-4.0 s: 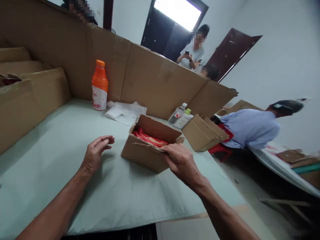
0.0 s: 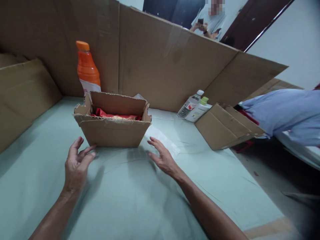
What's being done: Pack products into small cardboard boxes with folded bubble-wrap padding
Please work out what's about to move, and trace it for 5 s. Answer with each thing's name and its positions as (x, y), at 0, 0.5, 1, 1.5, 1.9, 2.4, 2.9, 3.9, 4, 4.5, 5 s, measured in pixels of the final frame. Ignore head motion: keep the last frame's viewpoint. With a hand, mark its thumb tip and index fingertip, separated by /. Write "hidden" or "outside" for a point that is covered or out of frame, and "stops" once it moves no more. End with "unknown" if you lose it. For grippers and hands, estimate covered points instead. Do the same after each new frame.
narrow bubble-wrap sheet: (163, 141) (163, 141) (165, 153) outside outside outside outside (158, 213) (157, 224) outside (143, 113)
left hand: (94, 150)/(81, 137) (92, 151)/(83, 144) (119, 197)/(121, 185) outside/(161, 222) outside/(153, 227) (146, 232)/(148, 208) (145, 235)/(150, 230) (139, 205)/(135, 187) (136, 211)/(128, 187) (141, 210)/(140, 183) (92, 141)/(99, 136)
right hand: (151, 154)/(147, 141) (174, 157)/(169, 156) (176, 154)/(177, 154) outside/(172, 202) outside outside/(161, 239) outside/(170, 236) (161, 206)/(155, 198) (158, 207)/(153, 201) (157, 220)/(151, 216) (153, 124)/(149, 121)

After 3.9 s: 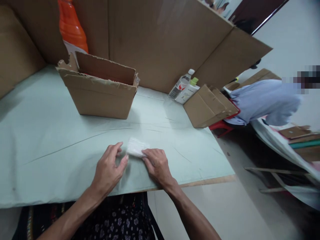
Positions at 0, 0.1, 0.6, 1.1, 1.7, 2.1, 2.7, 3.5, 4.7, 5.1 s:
cardboard box with red snack packets: (102, 87) (102, 87) (102, 87) (102, 87) (102, 87) (102, 87) (104, 104) (32, 53) stops
narrow bubble-wrap sheet: (138, 149) (136, 153) (133, 161) (129, 56) hidden hidden (108, 106) hidden hidden hidden
left hand: (126, 155)/(124, 145) (124, 158)/(118, 144) (127, 155)/(128, 137) (83, 97)/(90, 92) (83, 94)/(90, 91) (68, 99)/(57, 82) (95, 149)/(76, 126) (61, 88)/(37, 76) (85, 125)/(84, 120) (92, 127)/(91, 121)
right hand: (144, 158)/(140, 154) (142, 158)/(138, 155) (140, 163)/(136, 162) (139, 79)/(136, 77) (110, 94)/(109, 99) (148, 95)/(147, 92) (126, 107)/(128, 100) (70, 116)/(63, 103) (171, 115)/(170, 109) (218, 104)/(217, 110)

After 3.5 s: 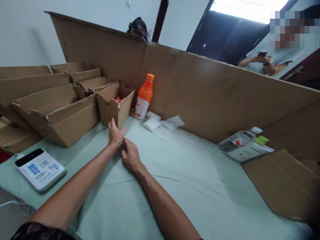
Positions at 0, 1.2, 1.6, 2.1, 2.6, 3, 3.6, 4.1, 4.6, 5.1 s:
cardboard box with white product carton: (282, 183) (282, 183) (305, 194) (266, 231) (192, 192) (174, 168) (156, 143) stops
wide bubble-wrap sheet: (173, 123) (173, 123) (173, 123) (173, 123) (173, 123) (173, 123) (173, 123) (178, 123) (191, 123) (217, 192)
left hand: (123, 128)/(113, 118) (130, 164)/(129, 156) (136, 169)/(135, 160) (135, 171)/(134, 163) (150, 193)/(145, 171) (160, 180)/(150, 166) (142, 155)/(136, 150) (142, 156)/(136, 151) (142, 156)/(136, 151) (138, 156)/(134, 150)
right hand: (122, 151)/(121, 139) (229, 186)/(226, 176) outside outside outside (198, 211)/(194, 191) (184, 138)/(181, 136) (182, 130)/(180, 127) (206, 130)/(204, 127) (236, 220)/(228, 212)

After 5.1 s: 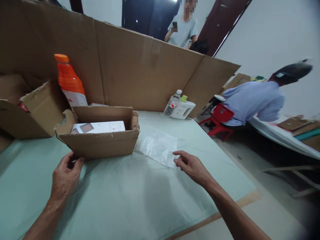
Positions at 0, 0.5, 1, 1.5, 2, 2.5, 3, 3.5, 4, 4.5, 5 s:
cardboard box with white product carton: (100, 134) (104, 130) (102, 126) stops
wide bubble-wrap sheet: (159, 148) (155, 143) (155, 143) (144, 171) (127, 190) (124, 182) (123, 185) (112, 212) (108, 216) (113, 219) (118, 199)
left hand: (83, 156)/(80, 152) (84, 153)/(79, 147) (80, 154)/(76, 147) (106, 198)/(112, 170) (106, 200)/(107, 201) (98, 191)/(97, 183) (97, 189)/(97, 172) (102, 173)/(109, 162) outside/(118, 227) outside/(118, 235) (113, 204)/(115, 191)
right hand: (174, 160)/(171, 157) (125, 142)/(126, 134) (142, 153)/(141, 143) (144, 183)/(135, 183) (159, 194)/(150, 189) (143, 167)/(141, 161) (145, 172)/(141, 167) outside/(115, 235) outside/(119, 233) (131, 221)/(122, 202) (133, 205)/(125, 190)

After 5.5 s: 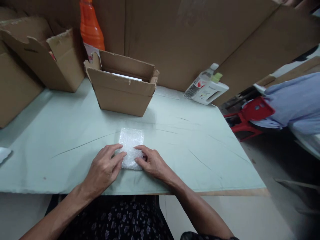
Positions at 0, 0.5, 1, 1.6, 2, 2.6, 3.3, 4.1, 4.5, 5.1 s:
wide bubble-wrap sheet: (131, 149) (129, 146) (130, 157) (129, 156) (132, 160) (126, 147) (126, 149) (175, 56) (157, 72) (146, 77)
left hand: (120, 158)/(126, 154) (121, 159)/(124, 151) (120, 151)/(121, 150) (119, 156)/(121, 137) (119, 163)/(130, 141) (124, 150)/(122, 141) (120, 152)/(122, 143) (115, 113)/(116, 113) (116, 118)/(119, 117) (116, 119)/(120, 118)
right hand: (136, 159)/(132, 149) (138, 164)/(129, 155) (139, 154)/(139, 142) (136, 160)/(134, 153) (132, 173)/(127, 149) (125, 158)/(129, 138) (133, 151)/(135, 132) (182, 55)/(181, 56) (164, 66)/(163, 62) (150, 77)/(151, 78)

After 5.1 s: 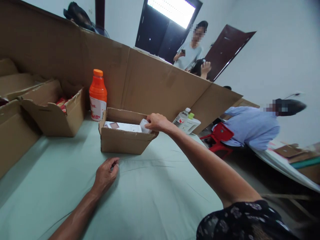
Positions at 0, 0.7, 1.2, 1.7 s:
left hand: (118, 164)/(121, 161) (118, 165)/(121, 161) (117, 164)/(119, 161) (109, 143)/(100, 132)
right hand: (148, 126)/(148, 125) (146, 131)/(144, 129) (151, 123)/(149, 123) (144, 144)/(144, 138)

